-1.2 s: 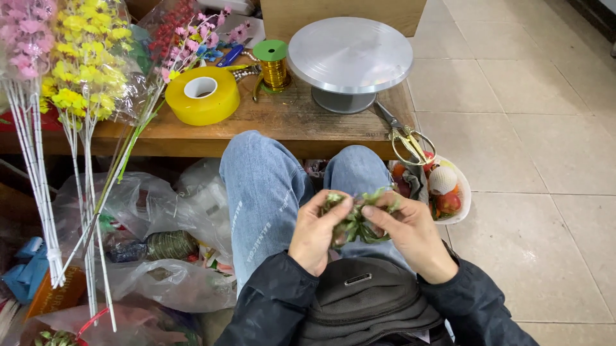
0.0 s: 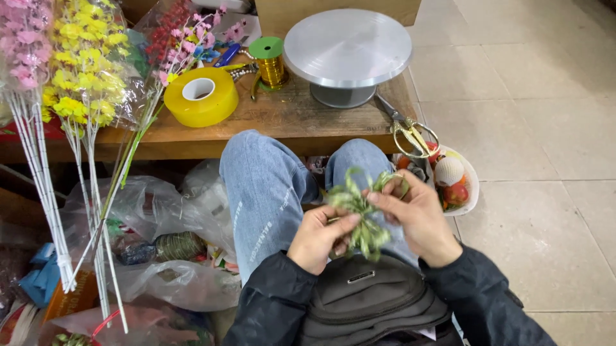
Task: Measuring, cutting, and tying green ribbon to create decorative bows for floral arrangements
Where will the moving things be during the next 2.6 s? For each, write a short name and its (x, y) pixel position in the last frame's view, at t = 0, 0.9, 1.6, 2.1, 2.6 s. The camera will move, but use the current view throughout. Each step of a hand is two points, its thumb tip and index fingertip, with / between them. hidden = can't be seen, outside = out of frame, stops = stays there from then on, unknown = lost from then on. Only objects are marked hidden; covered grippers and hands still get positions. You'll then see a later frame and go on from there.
green ribbon bow: (361, 210) (352, 203) (345, 207) (355, 203) (332, 199)
left hand: (360, 219)/(356, 218) (349, 212)/(341, 209) (347, 218)/(344, 213) (317, 202)/(320, 192) (319, 200)/(314, 195)
right hand: (369, 194)/(385, 195) (366, 216)/(369, 209) (368, 199)/(363, 199) (377, 192)/(376, 193) (377, 204)/(367, 177)

